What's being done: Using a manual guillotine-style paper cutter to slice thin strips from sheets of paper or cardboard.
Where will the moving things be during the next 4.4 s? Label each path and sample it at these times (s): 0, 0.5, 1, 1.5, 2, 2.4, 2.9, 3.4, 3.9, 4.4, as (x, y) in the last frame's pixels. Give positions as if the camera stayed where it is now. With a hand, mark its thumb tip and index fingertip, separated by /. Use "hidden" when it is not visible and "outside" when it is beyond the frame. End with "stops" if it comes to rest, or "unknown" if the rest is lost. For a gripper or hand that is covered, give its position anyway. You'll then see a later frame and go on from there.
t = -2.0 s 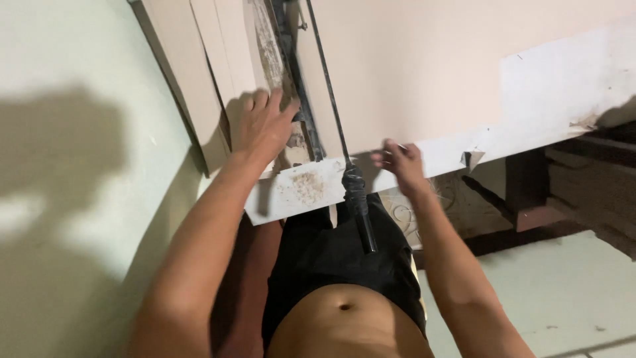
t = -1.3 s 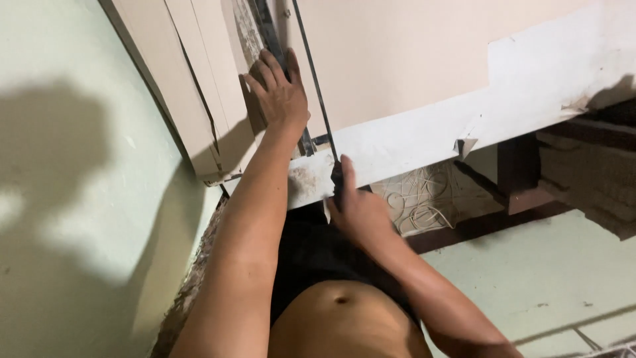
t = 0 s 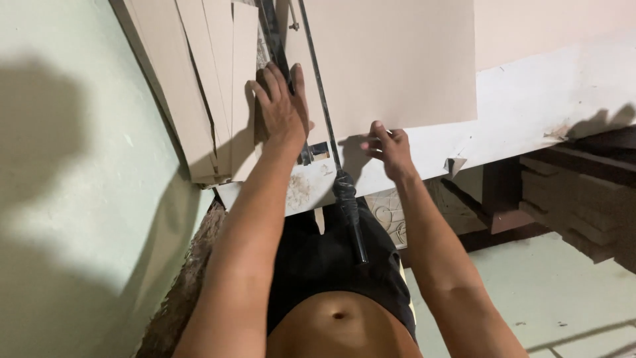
beige cardboard sheet: (388, 68) (376, 70) (381, 70) (390, 68) (388, 62) (377, 69) (372, 76) (382, 68) (382, 68) (381, 56)
left hand: (314, 128)/(295, 63) (297, 115)/(295, 62) (298, 121)/(295, 62) (331, 112)/(320, 108) (259, 148)/(262, 134) (316, 120)/(300, 73) (301, 121)/(287, 62) (298, 85)/(309, 82) (269, 152)/(260, 135) (270, 91)/(226, 46)
right hand: (376, 122)/(369, 137) (333, 193)/(342, 161) (331, 192)/(345, 162) (340, 230)/(357, 172) (402, 120)/(408, 126) (378, 129)/(376, 133) (322, 217)/(353, 163) (337, 223)/(363, 167) (359, 182)/(365, 157) (398, 116)/(395, 128)

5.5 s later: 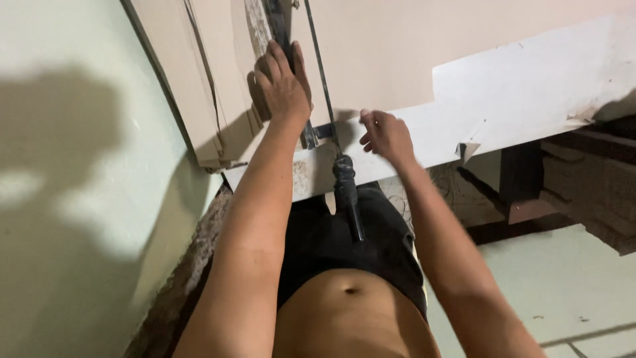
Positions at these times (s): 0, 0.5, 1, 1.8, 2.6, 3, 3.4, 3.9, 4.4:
beige cardboard sheet: (368, 56) (363, 49) (372, 40) (354, 56) (358, 46) (365, 56) (348, 60) (348, 57) (346, 52)
stack of beige cardboard strips: (201, 80) (201, 80) (201, 80) (201, 80) (201, 80) (194, 62) (199, 68) stops
left hand: (304, 104)/(293, 41) (301, 101)/(295, 42) (281, 134)/(280, 142) (310, 116)/(294, 46) (316, 125)/(325, 100) (261, 133)/(265, 137) (321, 109)/(304, 57) (318, 112)/(297, 44) (313, 108)/(298, 44)
right hand: (363, 120)/(363, 129) (335, 183)/(348, 146) (391, 105)/(398, 115) (362, 127)/(362, 142) (362, 173)/(362, 154) (397, 114)/(396, 122) (367, 121)/(364, 126) (373, 121)/(373, 137) (336, 170)/(350, 143)

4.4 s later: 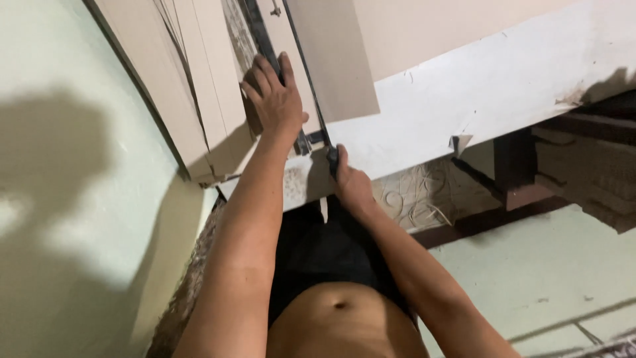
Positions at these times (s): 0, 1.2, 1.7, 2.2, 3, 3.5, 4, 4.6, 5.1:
black cutter blade arm with taped handle: (327, 138) (329, 148) (325, 138) (331, 150) (331, 150) (331, 150) (328, 135) (332, 151) (332, 151)
beige cardboard sheet: (330, 62) (315, 64) (313, 60) (324, 52) (309, 70) (304, 70) (308, 57) (316, 54) (314, 64)
left hand: (302, 118)/(282, 57) (303, 120)/(279, 53) (301, 117)/(279, 54) (313, 138)/(317, 144) (269, 151)/(274, 137) (303, 115)/(272, 61) (304, 114)/(282, 50) (304, 152)/(304, 158) (266, 147)/(272, 146)
right hand: (329, 178)/(341, 150) (359, 117)/(355, 90) (328, 179)/(341, 151) (343, 123)/(360, 113) (340, 122)/(344, 106) (339, 107)/(336, 86) (336, 184)/(343, 149) (339, 124)/(347, 116) (333, 112)/(342, 98)

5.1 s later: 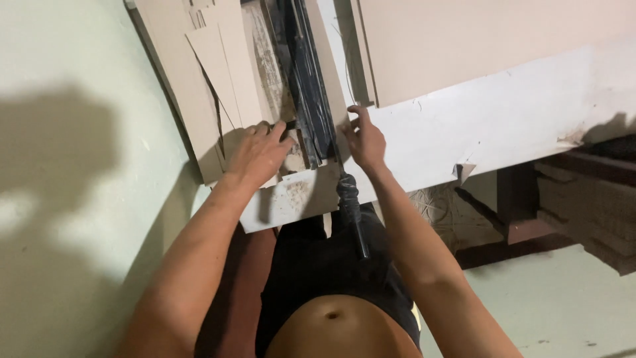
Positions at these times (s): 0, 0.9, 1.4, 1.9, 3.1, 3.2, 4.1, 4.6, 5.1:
black cutter blade arm with taped handle: (340, 162) (340, 162) (336, 158) (338, 158) (335, 136) stops
beige cardboard sheet: (329, 80) (309, 78) (311, 82) (304, 67) (238, 40) (226, 39) (234, 16) (224, 121) (237, 106)
left hand: (277, 152)/(283, 152) (310, 124)/(294, 73) (303, 124)/(300, 65) (291, 82)/(295, 66) (260, 143)/(254, 133) (260, 133)/(249, 115) (259, 5)/outside (254, 120)/(266, 110) (242, 141)/(241, 129)
right hand: (343, 126)/(353, 113) (339, 129)/(329, 130) (338, 202)/(348, 166) (335, 221)/(358, 166) (386, 250)/(401, 208) (404, 257)/(419, 220) (477, 223)/(476, 191) (388, 121)/(383, 74) (247, 146)/(250, 116)

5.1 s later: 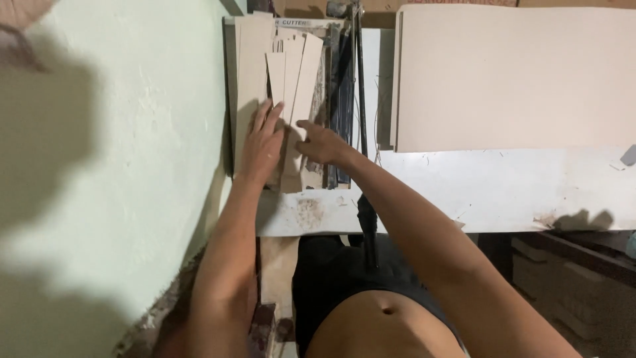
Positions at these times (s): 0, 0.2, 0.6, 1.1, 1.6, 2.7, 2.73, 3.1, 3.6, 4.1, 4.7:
beige cardboard sheet: (301, 111) (300, 105) (285, 98) hidden hidden hidden hidden hidden hidden hidden hidden
thin cardboard slivers: (378, 144) (378, 144) (378, 144) (376, 139) (378, 166) hidden hidden hidden hidden hidden hidden
left hand: (286, 143)/(288, 134) (288, 118)/(275, 101) (266, 118)/(262, 88) (293, 128)/(267, 87) (292, 126)/(266, 85) (283, 119)/(262, 89) (282, 120)/(264, 92) (276, 123)/(267, 94) (267, 129)/(266, 95) (265, 131)/(266, 94) (268, 117)/(264, 91)
right hand: (292, 147)/(298, 126) (299, 123)/(307, 116) (276, 111)/(291, 92) (371, 157)/(380, 147) (387, 181)/(386, 177) (283, 106)/(302, 94) (284, 100)/(306, 92) (279, 89)/(311, 106) (265, 108)/(302, 102) (265, 104)/(300, 108) (271, 101)/(301, 101)

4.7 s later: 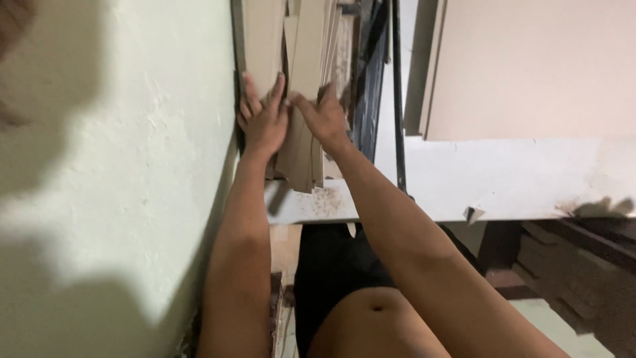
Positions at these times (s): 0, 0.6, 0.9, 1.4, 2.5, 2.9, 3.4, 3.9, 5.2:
stack of beige cardboard strips: (290, 87) (297, 91) (302, 98) (286, 84) (279, 91) (278, 94) (281, 94) (277, 90) (285, 104)
left hand: (287, 107)/(282, 76) (273, 98)/(254, 73) (260, 92)/(246, 75) (272, 79)/(245, 77) (270, 81)/(245, 72) (269, 80)/(245, 68) (269, 80)/(245, 67) (269, 79)/(242, 71) (284, 106)/(260, 115)
right hand: (294, 92)/(325, 87) (316, 133)/(340, 87) (306, 116)/(345, 84) (285, 93)/(293, 85) (292, 89)/(314, 93) (290, 88)/(308, 93) (290, 84)/(310, 86) (299, 79)/(298, 82) (288, 111)/(299, 111)

